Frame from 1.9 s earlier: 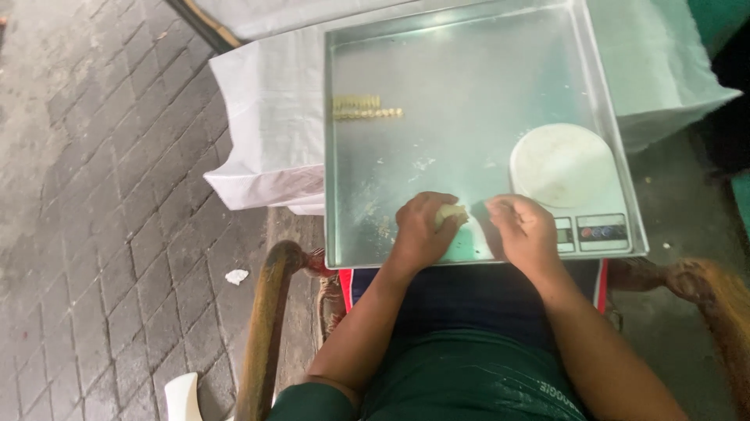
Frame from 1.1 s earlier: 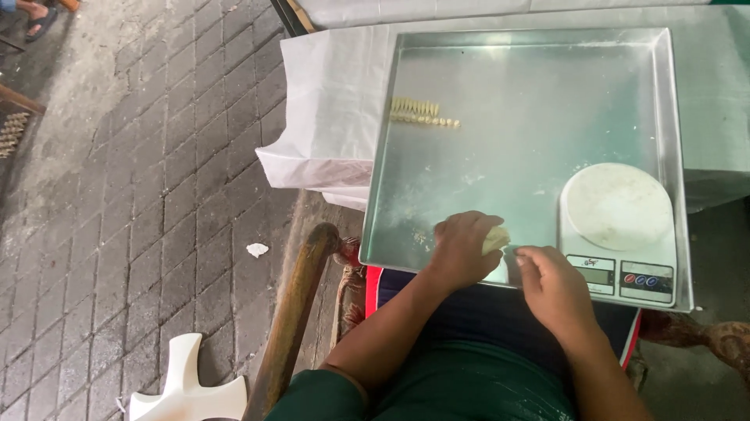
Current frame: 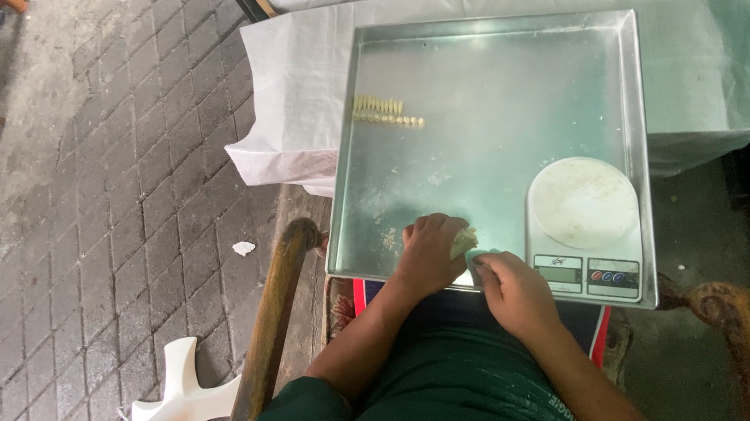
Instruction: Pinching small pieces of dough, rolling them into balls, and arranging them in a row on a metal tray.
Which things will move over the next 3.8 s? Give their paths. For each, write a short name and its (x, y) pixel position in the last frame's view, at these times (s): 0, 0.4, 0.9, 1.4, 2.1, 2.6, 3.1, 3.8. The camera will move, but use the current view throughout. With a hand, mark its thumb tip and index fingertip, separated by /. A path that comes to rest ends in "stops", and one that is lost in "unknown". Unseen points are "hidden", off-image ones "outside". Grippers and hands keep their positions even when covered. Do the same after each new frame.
small piece of pale dough: hidden hidden (496, 228) (498, 226) (495, 226) (507, 216) (511, 214) (504, 220)
left hand: (461, 259)/(464, 228) (479, 242)/(466, 225) (482, 227)/(481, 213) (471, 231)/(482, 219) (478, 240)/(485, 221) (474, 234)/(481, 236) (485, 243)/(480, 235) (474, 237)/(486, 228)
right hand: (480, 269)/(476, 263) (490, 236)/(489, 229) (498, 225)/(497, 219) (500, 225)/(496, 222) (500, 223)/(494, 222) (513, 219)/(503, 210) (513, 218)/(505, 212) (509, 220)/(501, 216)

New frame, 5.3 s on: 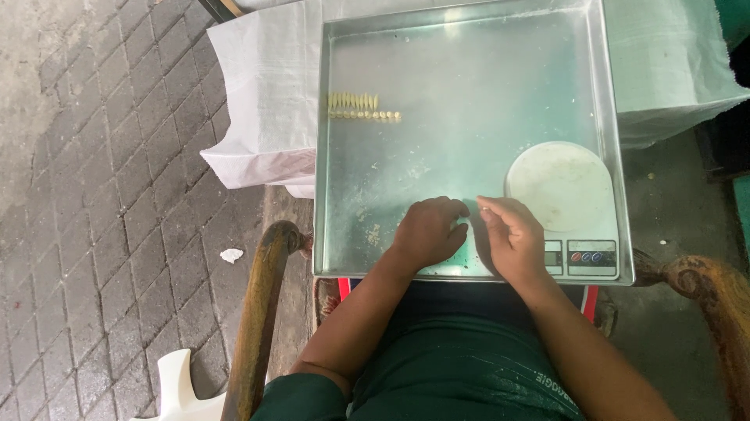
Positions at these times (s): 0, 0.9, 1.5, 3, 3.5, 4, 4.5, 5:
large lump of pale dough: hidden (457, 224) (449, 218) (414, 231) stops
small piece of pale dough: (482, 208) (478, 212) (479, 210) hidden hidden hidden (447, 224) (462, 222)
left hand: (465, 225)/(466, 215) (465, 224)/(466, 215) (463, 216)/(466, 207) (436, 222)/(432, 159) (445, 210)/(457, 162) (412, 200)/(468, 160) (382, 194)/(451, 153) (412, 191)/(456, 166)
right hand: (482, 207)/(476, 199) (476, 211)/(479, 205) (479, 212)/(478, 200) (460, 238)/(464, 164) (501, 183)/(511, 133) (552, 185)/(511, 136) (447, 244)/(464, 216) (468, 230)/(470, 225)

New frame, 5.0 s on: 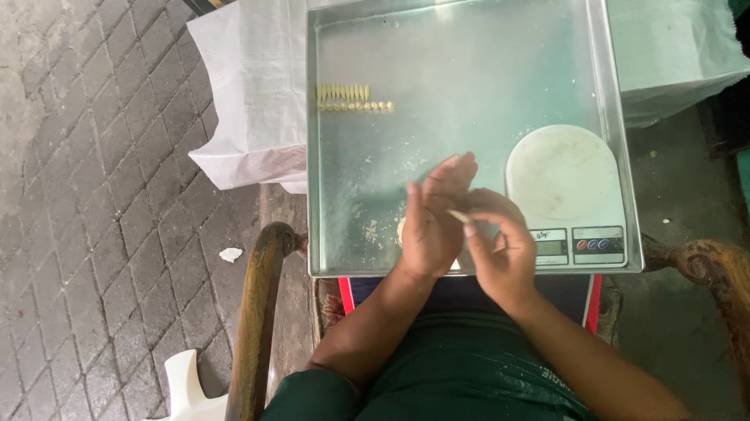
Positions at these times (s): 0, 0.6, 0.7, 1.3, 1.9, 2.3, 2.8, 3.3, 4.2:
small piece of pale dough: (459, 216) (477, 216) (474, 217) (475, 213) (475, 215) (473, 212) (475, 214) (478, 214) (472, 217)
left hand: (407, 187)/(451, 158) (474, 218)/(475, 210) (471, 215)/(473, 210) (467, 215)/(470, 202) (470, 218)/(461, 209) (468, 218)/(467, 211) (467, 219)/(468, 212) (468, 219)/(470, 213) (467, 220)/(463, 214)
right hand: (466, 225)/(468, 219) (479, 227)/(485, 218) (477, 230)/(483, 220) (477, 223)/(475, 210) (476, 222)/(487, 219) (480, 223)/(483, 220) (479, 224)/(479, 221) (479, 224)/(484, 220) (477, 228)/(478, 218)

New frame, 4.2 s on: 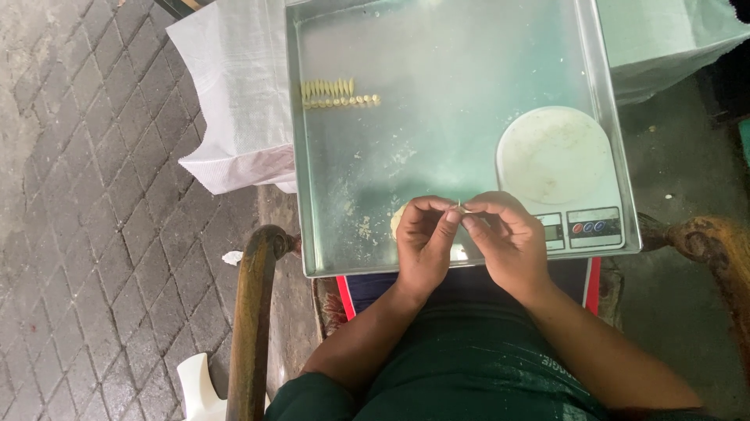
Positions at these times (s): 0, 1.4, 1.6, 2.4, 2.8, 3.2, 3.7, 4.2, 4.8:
left hand: (457, 212)/(452, 206) (448, 205)/(444, 202) (454, 209)/(450, 205) (456, 212)/(457, 205) (453, 212)/(457, 205) (454, 212)/(455, 204) (452, 210)/(455, 203) (448, 209)/(449, 203) (442, 206)/(444, 204)

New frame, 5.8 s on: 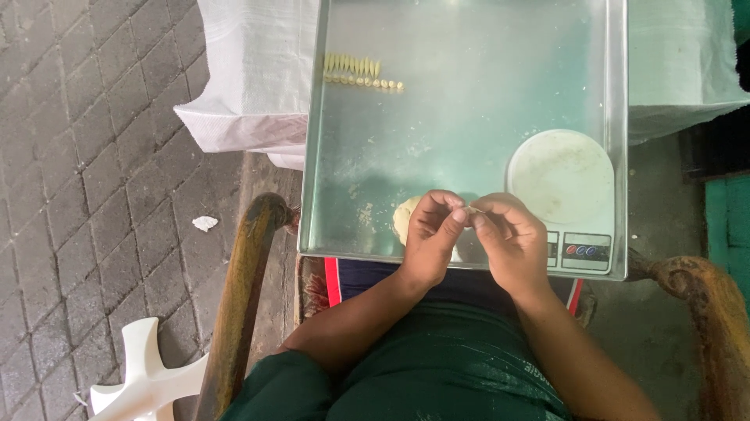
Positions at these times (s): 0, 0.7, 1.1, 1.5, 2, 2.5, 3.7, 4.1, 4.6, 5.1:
small piece of pale dough: (472, 210) (453, 191) (424, 170) (431, 172) (449, 184) (480, 205) (475, 211) (474, 214) (468, 219) (468, 219)
left hand: (465, 210)/(461, 204) (445, 191)/(449, 189) (413, 172)/(418, 167) (419, 171)/(420, 165) (446, 191)/(437, 183) (472, 212)/(469, 206) (467, 208)/(468, 208) (467, 207)/(467, 209) (461, 208)/(461, 210) (456, 206)/(459, 212)
right hand: (474, 215)/(470, 210) (457, 198)/(456, 188) (428, 175)/(429, 169) (434, 177)/(436, 166) (454, 191)/(457, 181) (474, 213)/(479, 200) (479, 216)/(480, 209) (480, 216)/(477, 212) (477, 221)/(472, 216) (475, 220)/(474, 215)

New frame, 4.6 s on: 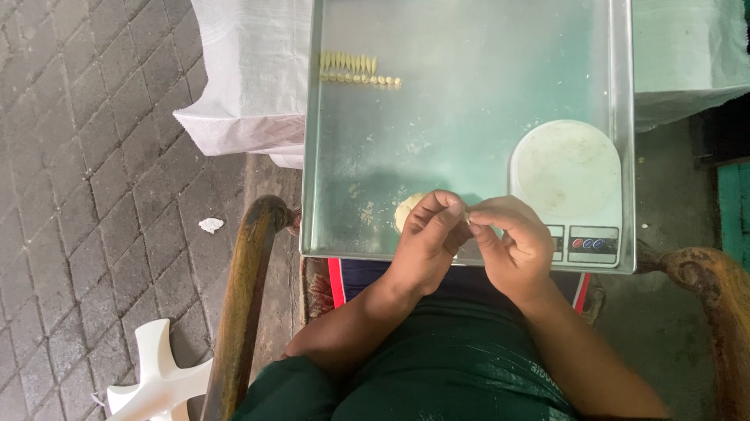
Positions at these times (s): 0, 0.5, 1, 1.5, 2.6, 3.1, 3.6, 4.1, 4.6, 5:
small piece of pale dough: (466, 216) (466, 217) (472, 208) (474, 209) (477, 205) (476, 205) stops
left hand: (459, 206)/(459, 208) (454, 204)/(457, 210) (471, 212)/(465, 205) (465, 205)/(473, 198) (465, 208)/(470, 204) (463, 207)/(469, 202) (467, 204)/(472, 202) (472, 206)/(470, 201) (469, 206)/(469, 201) (475, 211)/(471, 200)
right hand: (475, 218)/(470, 213) (473, 217)/(472, 213) (483, 208)/(482, 210) (487, 207)/(487, 198) (479, 212)/(483, 200) (489, 207)/(484, 200) (475, 213)/(476, 202) (473, 212)/(477, 202) (476, 210)/(474, 204) (479, 204)/(471, 200)

